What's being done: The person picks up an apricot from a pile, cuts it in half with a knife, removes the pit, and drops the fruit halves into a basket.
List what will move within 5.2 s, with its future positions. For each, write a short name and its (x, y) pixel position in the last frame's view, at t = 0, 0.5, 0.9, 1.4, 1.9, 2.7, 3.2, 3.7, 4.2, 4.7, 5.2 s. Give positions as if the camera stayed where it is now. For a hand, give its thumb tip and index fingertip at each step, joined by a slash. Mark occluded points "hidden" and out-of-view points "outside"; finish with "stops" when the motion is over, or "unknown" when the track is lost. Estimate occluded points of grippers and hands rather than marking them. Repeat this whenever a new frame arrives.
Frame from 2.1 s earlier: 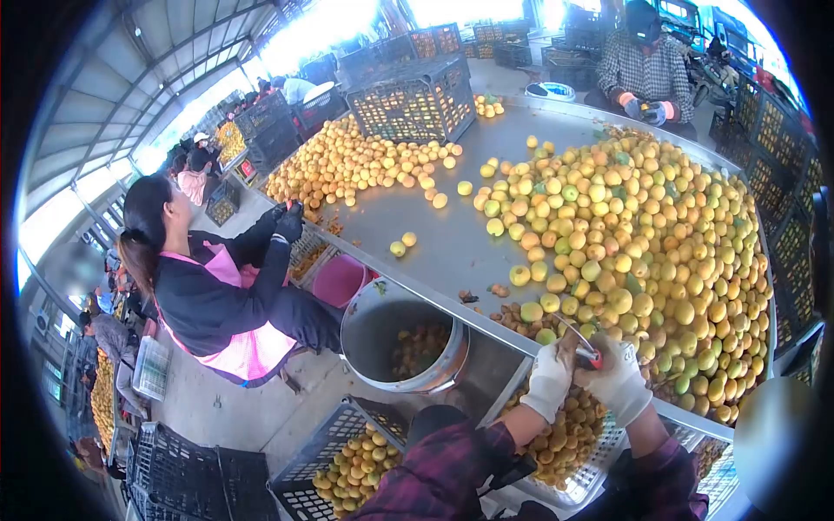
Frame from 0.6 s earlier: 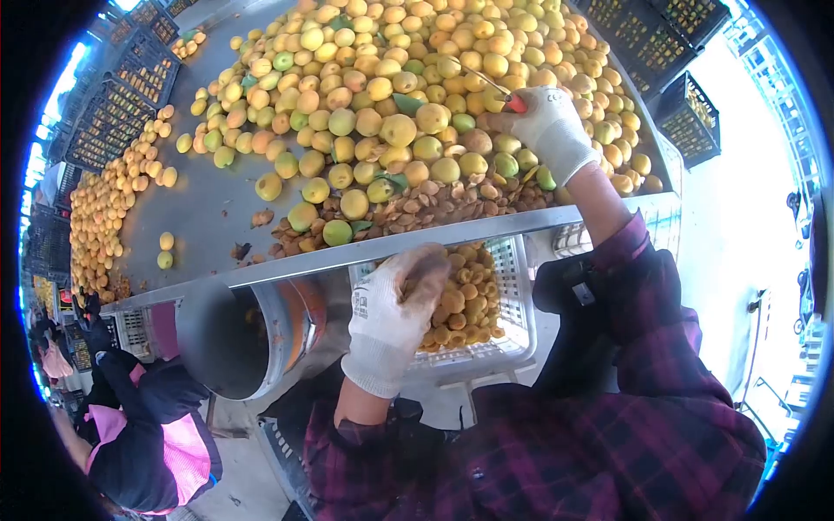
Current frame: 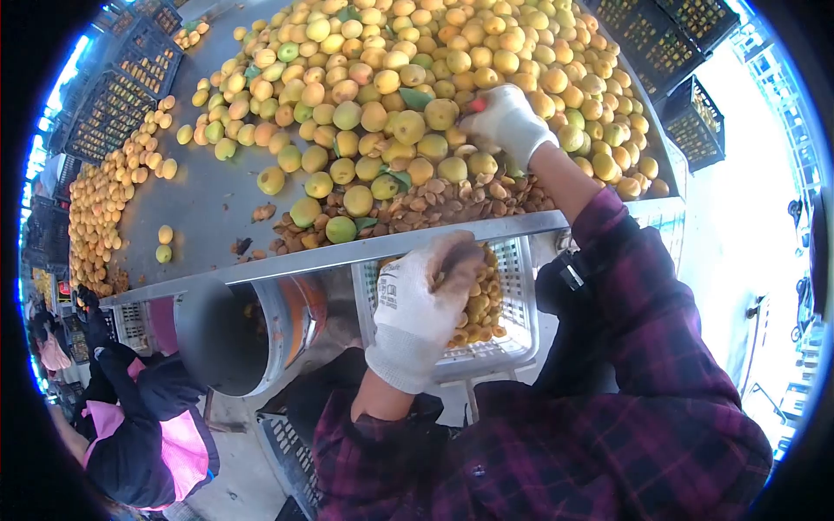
red-handled curved knife: (474, 104) (453, 120) (433, 132) (416, 163) (440, 179) (424, 212) (416, 217) (382, 230) (367, 253) (418, 175) (422, 164)
orange-yellow apricot: hidden hidden hidden hidden (396, 201) (335, 202) (335, 211) (334, 202) (347, 216) (386, 227) (374, 222)
left hand: (474, 263)/(470, 247) (458, 251)/(454, 233) (451, 254)/(445, 236) (444, 254)/(441, 235) (400, 221)/(380, 188) (343, 220)/(318, 183) (346, 223)/(324, 198) (338, 214)/(340, 201) (344, 218)/(354, 226) (415, 227)/(396, 222) (360, 228)/(358, 211)
right hand: (465, 129)/(478, 118) (440, 136)/(458, 123) (436, 156)/(442, 135) (432, 174)/(429, 160) (416, 227)/(390, 172) (415, 237)/(418, 205) (409, 238)/(411, 210) (371, 252)/(361, 215) (374, 257)/(385, 293) (400, 220)/(406, 214) (403, 187)/(392, 203)

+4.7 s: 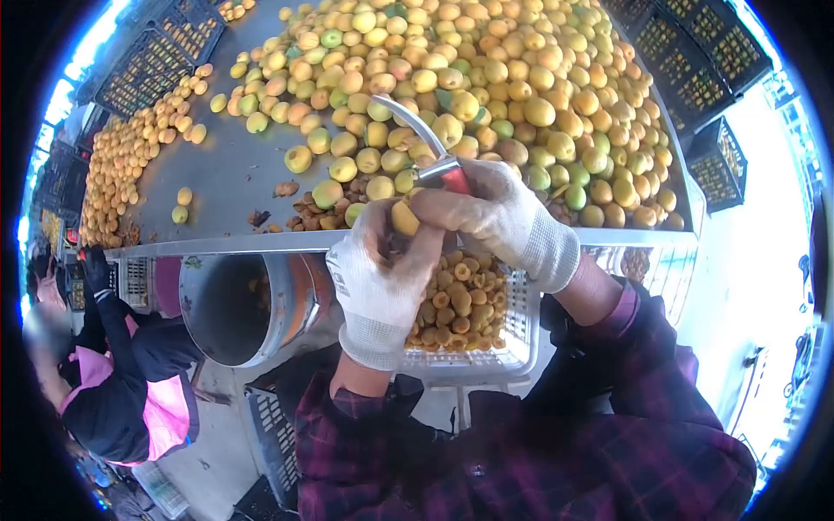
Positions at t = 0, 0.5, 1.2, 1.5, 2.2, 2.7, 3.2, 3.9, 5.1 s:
red-handled curved knife: (446, 169) (451, 160) (549, 112) (568, 126) (491, 155) (469, 168) (553, 107) (454, 121) (485, 128)
orange-yellow apricot: (408, 215) (397, 209) (382, 219) (412, 218) (395, 232) (395, 222) (414, 226) hidden hidden
left hand: (436, 219)/(418, 212) (383, 212)/(383, 196) (375, 215)/(376, 194) (419, 220)/(415, 192) (426, 223)/(409, 206) (433, 213)/(411, 195) (417, 209)/(418, 200) (458, 257)/(444, 210) (427, 203)/(414, 169)
right hand: (424, 209)/(429, 206) (430, 179)/(417, 194) (507, 82)/(505, 123) (557, 91)/(518, 166) (413, 153)/(416, 170) (481, 108)/(473, 141) (567, 61)/(540, 94) (438, 145)/(451, 117) (485, 143)/(488, 142)

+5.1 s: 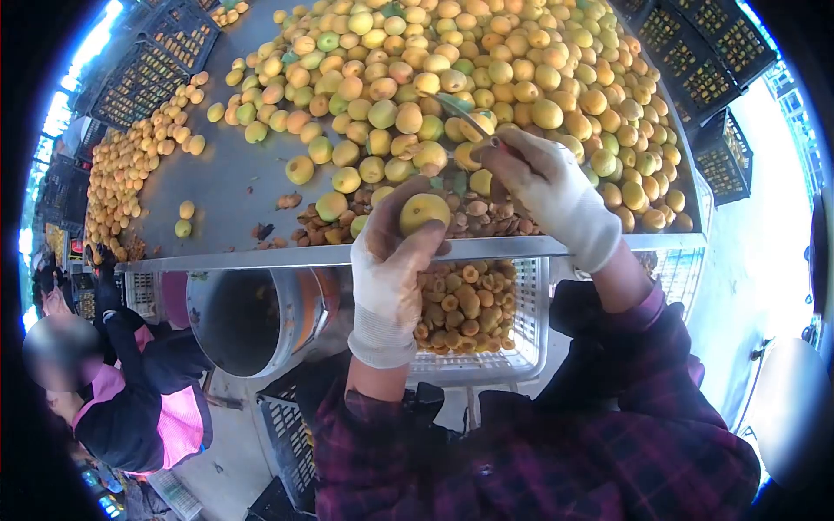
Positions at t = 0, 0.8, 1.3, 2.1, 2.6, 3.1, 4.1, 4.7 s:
red-handled curved knife: (493, 141) (474, 234) (441, 263) (415, 251) (402, 265) (455, 202) (514, 187) (534, 249)
yellow apricot: (425, 215) (392, 247) (382, 247) (375, 233) (378, 252) (397, 240) (429, 243) (404, 226)
left hand: (434, 225)/(419, 185) (382, 255)/(407, 200) (372, 263)/(366, 183) (358, 220)/(375, 193) (364, 246)/(392, 217) (399, 257)/(386, 197) (448, 255)/(434, 203) (418, 247)/(396, 193)
right hand: (494, 158)/(495, 154) (469, 261)/(469, 229) (428, 287)/(426, 271) (403, 278)/(403, 238) (397, 284)/(404, 313) (431, 236)/(433, 230) (472, 197)/(464, 197) (454, 269)/(448, 195)

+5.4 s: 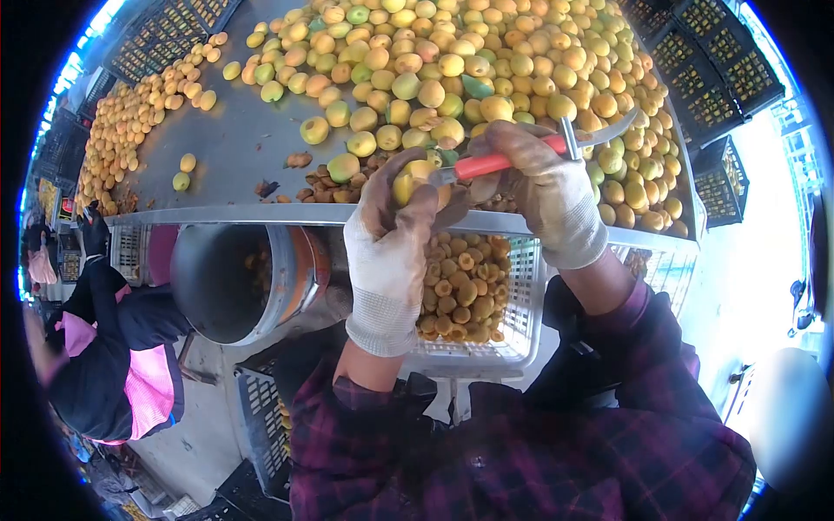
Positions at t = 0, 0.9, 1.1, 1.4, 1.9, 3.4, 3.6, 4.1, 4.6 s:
red-handled curved knife: (545, 147) (524, 131) (494, 133) (442, 197) (463, 184) (486, 147) (494, 208) (489, 253) (477, 268)
golden-yellow apricot: hidden hidden hidden hidden hidden (394, 184) (409, 213) (414, 257) (410, 272)
left hand: (424, 186)/(417, 159) (387, 160)/(412, 153) (402, 171)/(424, 164) (406, 180)/(412, 171) (419, 189)/(426, 185) (420, 199)/(391, 157) (425, 241)/(411, 182) (422, 286)/(421, 232) (413, 291)/(415, 249)
right hand: (502, 133)/(479, 142) (533, 89)/(506, 96) (447, 154)/(453, 132) (433, 214)/(439, 179) (453, 189)/(455, 172) (474, 160)/(475, 146) (479, 229)/(484, 205) (482, 275)/(496, 252) (469, 290)/(478, 257)

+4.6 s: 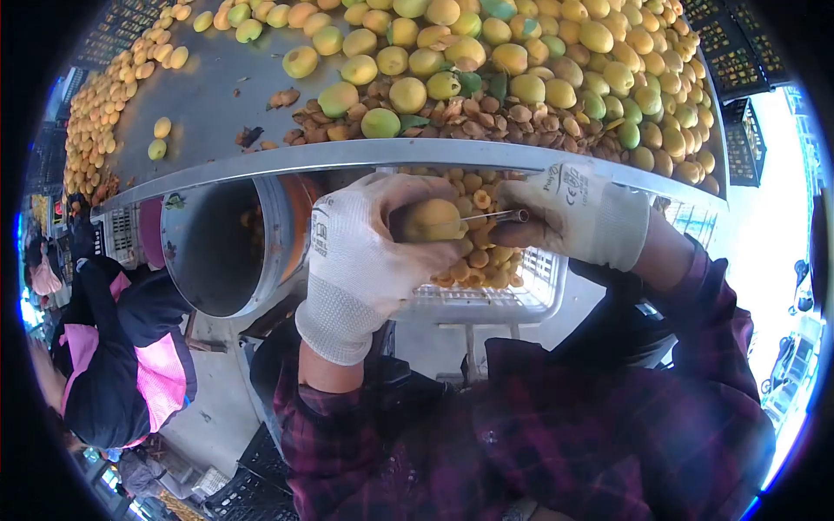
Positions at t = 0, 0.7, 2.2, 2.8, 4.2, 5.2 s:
red-handled curved knife: (513, 215) (501, 147) (521, 101) (572, 75) (665, 49) (516, 97)
golden-yellow apricot: (431, 223) (467, 123) (474, 149) (520, 131) (524, 144) (499, 154)
left hand: (436, 248)/(437, 193) (463, 118)/(462, 93) (502, 169)/(466, 100) (507, 192)/(519, 87) (546, 169)/(526, 117) (483, 154)/(477, 109)
right hand: (505, 243)/(513, 201) (470, 185)/(454, 154) (507, 180)/(480, 132) (563, 74)/(507, 105) (654, 2)/(642, 64) (492, 125)/(509, 109)

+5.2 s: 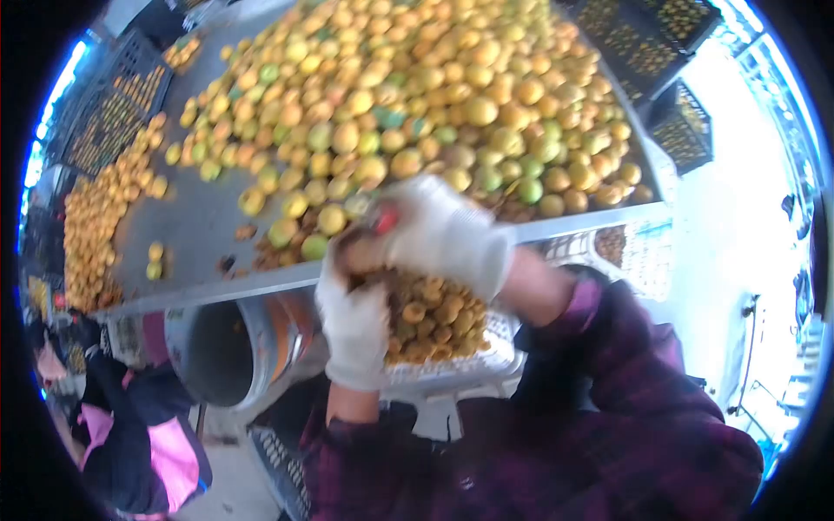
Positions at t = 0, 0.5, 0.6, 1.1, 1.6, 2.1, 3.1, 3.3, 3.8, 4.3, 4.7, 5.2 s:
red-handled curved knife: (380, 220) (383, 236) (413, 187) (473, 89) (396, 185) (406, 260) (336, 279) (320, 275) (333, 279) (333, 273) (342, 277) (358, 278)
golden-yellow apricot: (379, 265) (377, 268) (397, 280) hidden hidden hidden hidden hidden hidden hidden hidden hidden
greenish-yellow apricot: hidden hidden hidden hidden (329, 261) (325, 279) (299, 272) (293, 268) (278, 273) (286, 260) (302, 265) (315, 273)
left hand: (378, 264)/(366, 231) (388, 278)/(380, 238) (399, 290)/(396, 254) (428, 287)/(413, 244) (355, 275)/(324, 225) (344, 306)/(328, 239) (290, 271)/(294, 242) (289, 266)/(292, 235) (259, 274)/(283, 249) (282, 258)/(283, 236) (283, 260)/(318, 254) (322, 267)/(328, 254)
right hand: (360, 251)/(384, 227) (396, 241)/(404, 217) (418, 189)/(432, 173) (458, 110)/(475, 96) (376, 227)/(381, 214) (397, 290)/(395, 247) (327, 309)/(332, 287) (315, 303)/(330, 281) (337, 311)/(335, 291) (316, 296)/(325, 284) (332, 301)/(335, 271) (338, 301)/(350, 285)

